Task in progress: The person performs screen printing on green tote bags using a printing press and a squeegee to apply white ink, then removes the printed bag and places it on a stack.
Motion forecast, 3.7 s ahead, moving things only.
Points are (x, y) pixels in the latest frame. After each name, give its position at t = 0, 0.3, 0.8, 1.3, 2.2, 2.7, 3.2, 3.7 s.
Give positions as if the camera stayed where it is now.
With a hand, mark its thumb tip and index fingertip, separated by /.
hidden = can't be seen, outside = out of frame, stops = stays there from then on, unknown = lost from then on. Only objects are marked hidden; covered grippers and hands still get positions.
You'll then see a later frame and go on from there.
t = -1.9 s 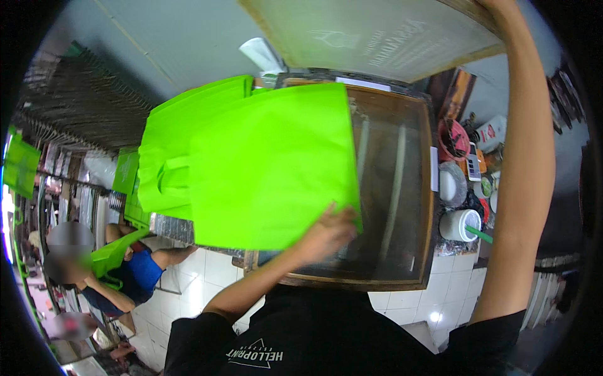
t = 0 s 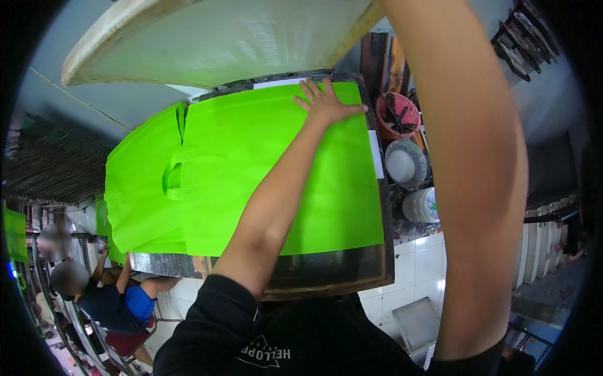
wooden screen printing frame: (231, 39) (213, 141) (276, 163) (282, 163) (275, 165) (275, 165) (275, 165) (238, 145)
metal squeegee: hidden (181, 102) (272, 234) (269, 110) (264, 108) (262, 183) (274, 236) (213, 168)
green tote bag: (280, 169) (199, 183) stops
left hand: (361, 110)/(323, 77) (200, 208)/(216, 174) (271, 256)/(276, 262) (267, 260)/(276, 262) (248, 115)/(239, 108) (246, 189)/(237, 184) (250, 250)/(231, 221) (168, 226)/(107, 190)
right hand: outside (235, 114)/(261, 90) (285, 239)/(293, 231) (279, 115)/(285, 100) (271, 116)/(295, 102) (275, 189)/(300, 178) (292, 240)/(299, 232) (274, 168)/(268, 142)

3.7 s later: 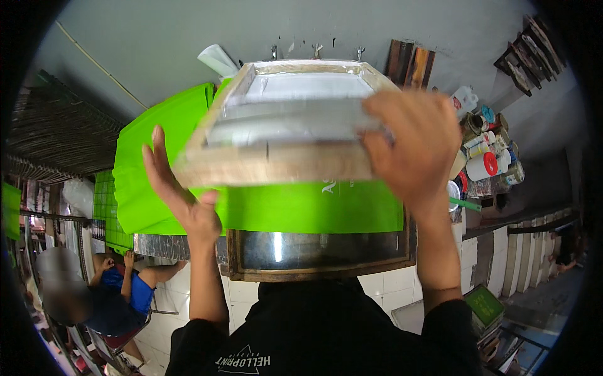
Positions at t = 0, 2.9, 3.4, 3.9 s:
wooden screen printing frame: (297, 118) hidden hidden (303, 22)
green tote bag: (143, 179) (304, 163) stops
left hand: (230, 182)/(149, 141) (385, 129)/(357, 87) (385, 127)/(356, 85) (390, 111)/(359, 74)

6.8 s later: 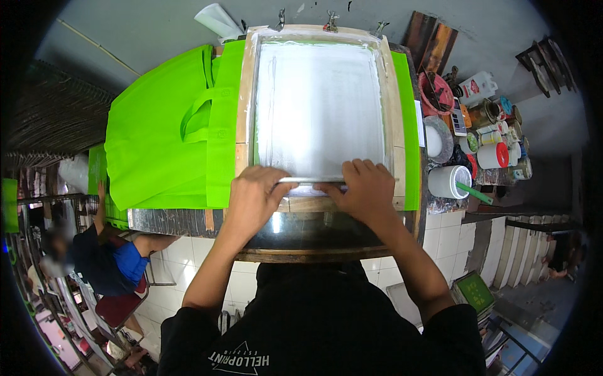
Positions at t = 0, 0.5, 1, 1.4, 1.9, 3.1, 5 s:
wooden screen printing frame: (320, 118) (322, 113) outside outside outside outside hidden
metal squeegee: (311, 180) (318, 183) outside hidden hidden hidden hidden
green tote bag: (221, 132) (221, 132) (314, 119) (238, 137) (147, 152) hidden hidden
green tote bag: (155, 136) (155, 136) (155, 136) (155, 136) (155, 136) (242, 151) (303, 128)
left hand: (291, 186)/(286, 176) (279, 213)/(219, 173) (210, 141)/(195, 148) (137, 154)/(139, 158) (224, 166)/(218, 148) (335, 205)/(340, 197) (399, 95)/(370, 50)
right hand: (320, 186)/(349, 178) (352, 190)/(354, 176) outside unknown

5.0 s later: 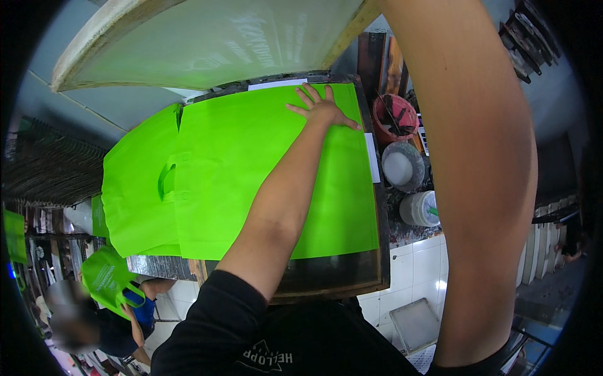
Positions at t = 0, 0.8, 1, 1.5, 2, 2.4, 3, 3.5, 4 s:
wooden screen printing frame: hidden (270, 165) (274, 165) (280, 166) (267, 167) (267, 167) (267, 167) (267, 167) (227, 129)
metal squeegee: hidden (263, 229) (268, 236) (262, 108) (259, 92) (255, 111) (260, 213) (267, 235) (177, 103)
green tote bag: (275, 172) (196, 182) stops
left hand: (356, 128)/(323, 86) (264, 260)/(271, 267) (266, 263)/(272, 268) (261, 266)/(270, 267) (235, 147)/(237, 135) (241, 120)/(235, 114) (242, 218)/(236, 211) (238, 261)/(202, 225) (173, 203)/(149, 190)

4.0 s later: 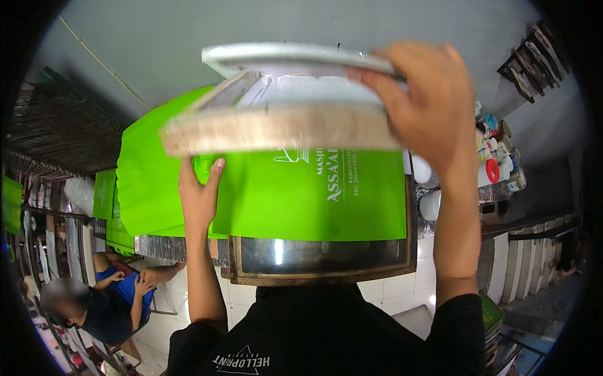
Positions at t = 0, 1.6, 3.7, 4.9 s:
wooden screen printing frame: (297, 105) (332, 28) hidden (315, 152)
metal squeegee: (306, 58) hidden hidden (316, 220)
green tote bag: (151, 179) (179, 165) (305, 164) (229, 161)
left hand: (221, 172)/(191, 159) (222, 180)/(231, 180) (390, 124)/(360, 86) (310, 244)/(306, 260)
right hand: (369, 77)/(378, 67) outside unknown

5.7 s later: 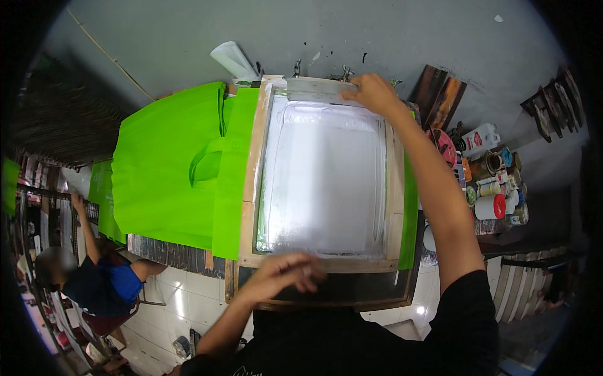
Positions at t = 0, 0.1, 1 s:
metal squeegee: (327, 91) (324, 91) (316, 183)
left hand: (306, 267)/(318, 259) (308, 211)/(313, 196) (298, 186)/(291, 175)
right hand: (338, 100)/(349, 88) (334, 102)/(351, 90) (327, 192)/(354, 186)

